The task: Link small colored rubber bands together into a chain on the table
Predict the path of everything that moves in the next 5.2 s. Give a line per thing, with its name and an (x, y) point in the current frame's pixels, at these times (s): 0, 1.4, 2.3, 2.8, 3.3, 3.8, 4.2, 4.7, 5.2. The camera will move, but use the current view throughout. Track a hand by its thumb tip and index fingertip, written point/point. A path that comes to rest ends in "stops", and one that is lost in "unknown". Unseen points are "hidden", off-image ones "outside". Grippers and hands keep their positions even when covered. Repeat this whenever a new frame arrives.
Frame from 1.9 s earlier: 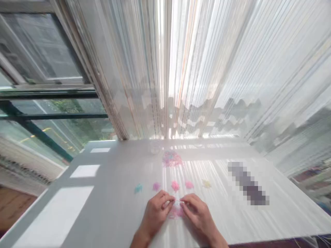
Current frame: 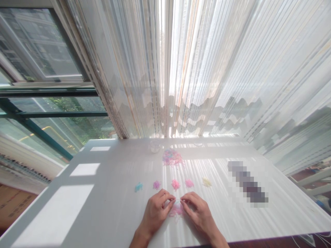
purple rubber band: (177, 200) (154, 185) hidden hidden hidden hidden hidden hidden hidden
pink rubber band: hidden hidden (179, 199) (180, 198) (192, 185) (191, 184) hidden hidden hidden
left hand: (173, 200)/(175, 201) (151, 187)/(152, 187) (175, 200)/(177, 201) (175, 198)/(176, 200) (171, 197)/(174, 200) (171, 197)/(173, 201) (171, 196)/(174, 197) (166, 193)/(169, 192) (148, 187)/(151, 187)
right hand: (182, 201)/(180, 202) (183, 200)/(181, 203) (184, 201)/(181, 199) (184, 200)/(182, 202) (194, 185)/(193, 188) (194, 185)/(192, 187) (180, 188)/(177, 190) (178, 197)/(176, 195) (188, 201)/(186, 204)

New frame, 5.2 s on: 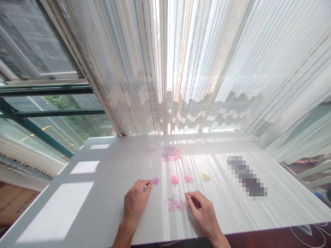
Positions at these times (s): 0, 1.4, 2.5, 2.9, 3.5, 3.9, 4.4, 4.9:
left hand: (148, 183)/(151, 183) (152, 188)/(154, 190) (163, 201)/(165, 197) (160, 200)/(164, 196) (165, 199)/(167, 200) (175, 205)/(177, 202) (170, 202)/(172, 204) (177, 204)/(179, 199)
right hand: (187, 196)/(185, 199) (187, 196)/(185, 199) (187, 198)/(184, 199) (181, 208)/(181, 205) (184, 203)/(181, 205) (184, 202)/(182, 203) (184, 199)/(183, 201) (184, 199)/(183, 200)

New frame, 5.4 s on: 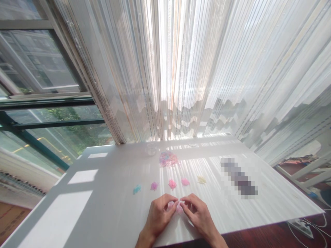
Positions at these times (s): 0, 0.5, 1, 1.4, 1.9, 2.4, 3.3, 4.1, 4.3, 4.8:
pink rubber band: (179, 200) (179, 200) (179, 200) (179, 200) (189, 184) (188, 183) (187, 185) (178, 189) (176, 188) (179, 187)
right hand: (181, 202)/(179, 202) (181, 201)/(180, 203) (182, 201)/(180, 201) (182, 201)/(180, 203) (190, 182)/(189, 185) (189, 182)/(188, 185) (187, 185)/(187, 188) (180, 188)/(179, 194) (178, 189)/(177, 194) (181, 187)/(179, 191)

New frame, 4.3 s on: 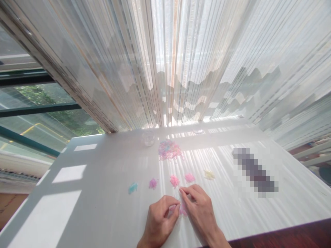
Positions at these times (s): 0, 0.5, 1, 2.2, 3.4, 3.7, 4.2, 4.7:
pink rubber band: (179, 188) (182, 187) (195, 181) hidden hidden hidden hidden hidden
left hand: (176, 207)/(180, 206) (176, 206)/(180, 206) (176, 206)/(179, 205) (164, 206)/(168, 208) (169, 204)/(171, 205) (171, 207)/(173, 207) (170, 207)/(172, 203) (169, 205)/(172, 199)
right hand: (182, 190)/(180, 194) (186, 189)/(183, 191) (197, 183)/(195, 182) (184, 213)/(181, 215) (184, 210)/(181, 209) (180, 208)/(177, 204) (178, 206)/(175, 206) (180, 205)/(177, 206)

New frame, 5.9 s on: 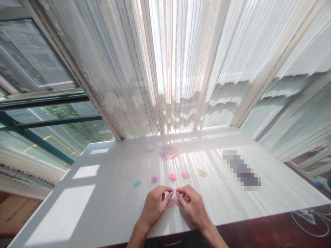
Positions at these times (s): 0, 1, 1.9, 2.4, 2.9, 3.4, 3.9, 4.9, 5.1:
purple rubber band: (174, 191) (153, 181) hidden hidden hidden hidden hidden hidden hidden
left hand: (172, 193)/(174, 192) (152, 183)/(152, 184) (169, 197)/(171, 196) (170, 193)/(173, 192) (170, 193)/(172, 192) (170, 193)/(172, 194) (160, 186)/(162, 187) (160, 187)/(162, 188) (164, 190)/(166, 190)

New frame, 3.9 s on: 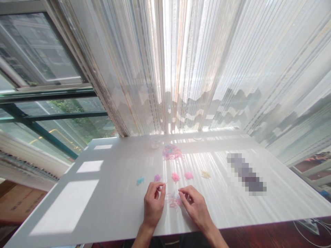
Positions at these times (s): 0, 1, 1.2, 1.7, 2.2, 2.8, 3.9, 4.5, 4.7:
pink rubber band: hidden hidden hidden (177, 192) (177, 191) (176, 191) (191, 176) hidden hidden
left hand: (164, 185)/(165, 187) (164, 186)/(166, 187) (167, 189)/(170, 189) (172, 194)/(175, 194) (172, 194)/(175, 193) (172, 194)/(174, 194) (169, 191)/(173, 189) stops
right hand: (180, 192)/(177, 194) (180, 192)/(178, 194) (180, 194)/(178, 192) (180, 193)/(178, 192) (180, 192)/(178, 194) (179, 192)/(178, 194) (193, 176)/(193, 179) (178, 183)/(177, 186) (177, 187)/(175, 189)

